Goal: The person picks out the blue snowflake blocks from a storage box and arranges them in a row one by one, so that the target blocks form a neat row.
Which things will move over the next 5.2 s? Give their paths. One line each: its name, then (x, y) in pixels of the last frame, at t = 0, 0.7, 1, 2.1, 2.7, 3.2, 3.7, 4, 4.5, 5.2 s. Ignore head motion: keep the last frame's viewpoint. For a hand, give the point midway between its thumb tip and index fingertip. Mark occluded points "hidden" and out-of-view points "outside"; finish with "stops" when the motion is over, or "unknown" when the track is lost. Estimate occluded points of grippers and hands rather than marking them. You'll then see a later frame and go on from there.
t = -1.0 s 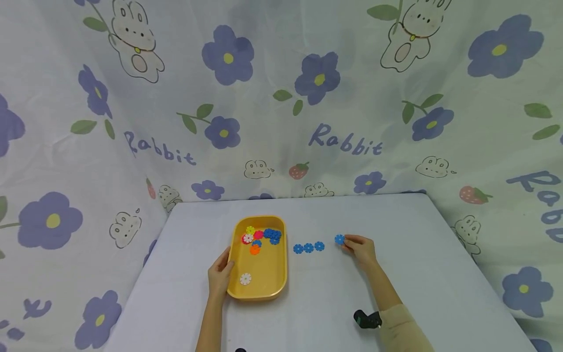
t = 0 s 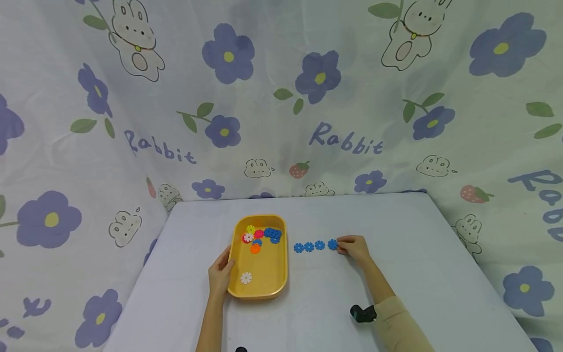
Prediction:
blue snowflake block: (268, 232) (268, 232) (268, 232) (268, 232) (268, 232) (269, 231) (257, 232) (250, 234) (245, 232) (244, 235)
right hand: (335, 244) (333, 245) (332, 244) (282, 228) (261, 227) (267, 230) (256, 231) (250, 233) (244, 233) (236, 237)

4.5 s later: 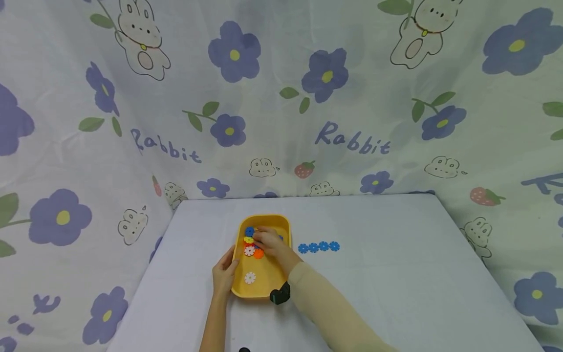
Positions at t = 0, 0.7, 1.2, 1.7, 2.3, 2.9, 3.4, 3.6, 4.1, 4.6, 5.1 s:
blue snowflake block: (250, 232) (249, 235) (254, 237) (259, 230) (289, 226) (318, 229) (341, 232) (348, 236) (350, 240) (349, 245) (347, 247)
right hand: (248, 233) (241, 236) (251, 236) (253, 228) (287, 223) (318, 229) (342, 233) (348, 234) (352, 241) (352, 246) (349, 247)

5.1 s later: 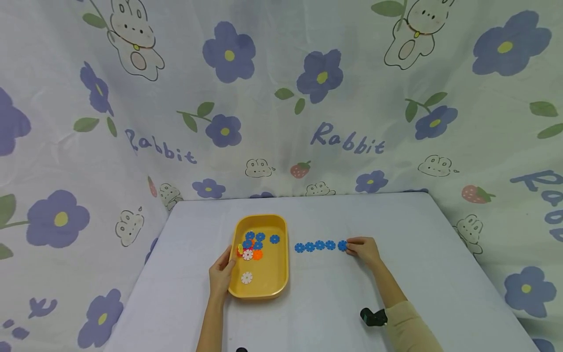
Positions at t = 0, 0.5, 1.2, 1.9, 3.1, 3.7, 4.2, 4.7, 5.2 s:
right hand: (345, 246) (343, 246) (344, 247) (345, 245) (303, 234) (252, 247) (247, 250) (240, 249) (234, 255)

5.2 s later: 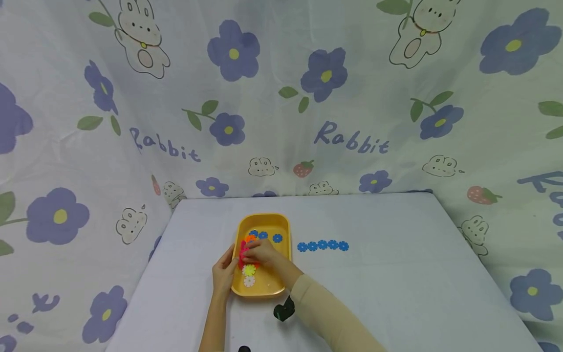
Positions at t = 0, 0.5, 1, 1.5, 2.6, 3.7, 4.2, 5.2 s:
blue snowflake block: hidden hidden hidden (253, 247) (243, 250) (244, 261) (244, 258) (253, 254)
pink snowflake block: (243, 252) (250, 244) (253, 249) (251, 263) stops
right hand: (237, 254) (246, 244) (249, 248) (252, 242) (233, 249) (233, 255) (238, 253) (247, 256)

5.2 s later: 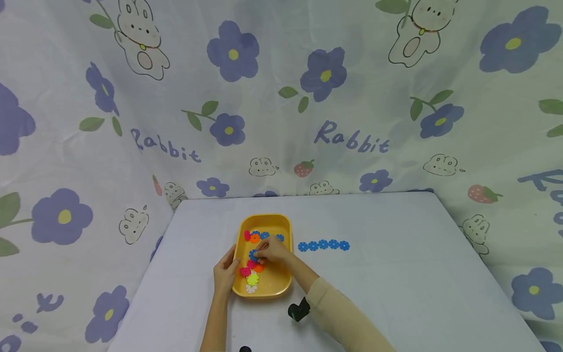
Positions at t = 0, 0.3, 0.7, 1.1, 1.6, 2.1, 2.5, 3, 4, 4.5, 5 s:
blue snowflake block: (253, 254) (257, 239) (280, 232) (305, 229) (327, 228) (348, 229) (358, 234) (361, 246) (355, 247) stops
right hand: (248, 256) (254, 239) (278, 233) (303, 230) (326, 229) (348, 230) (359, 237) (363, 247) (357, 246) (360, 246) (356, 256)

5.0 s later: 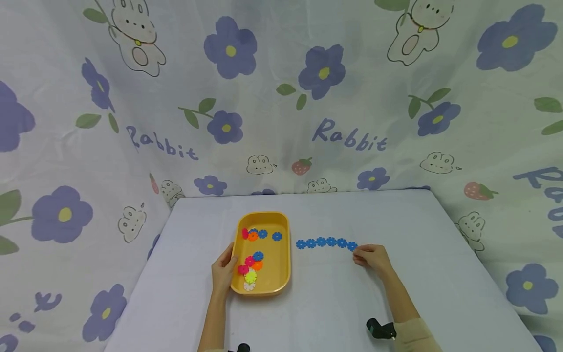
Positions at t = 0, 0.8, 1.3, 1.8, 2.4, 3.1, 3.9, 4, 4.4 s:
blue snowflake block: (263, 234) (263, 234) (263, 234) (263, 234) (256, 233) (242, 237) (247, 239) (249, 237) (257, 232)
right hand: (353, 254) (345, 245) (290, 231) (261, 227) (253, 234) (236, 237) (242, 239) (245, 238) (254, 231)

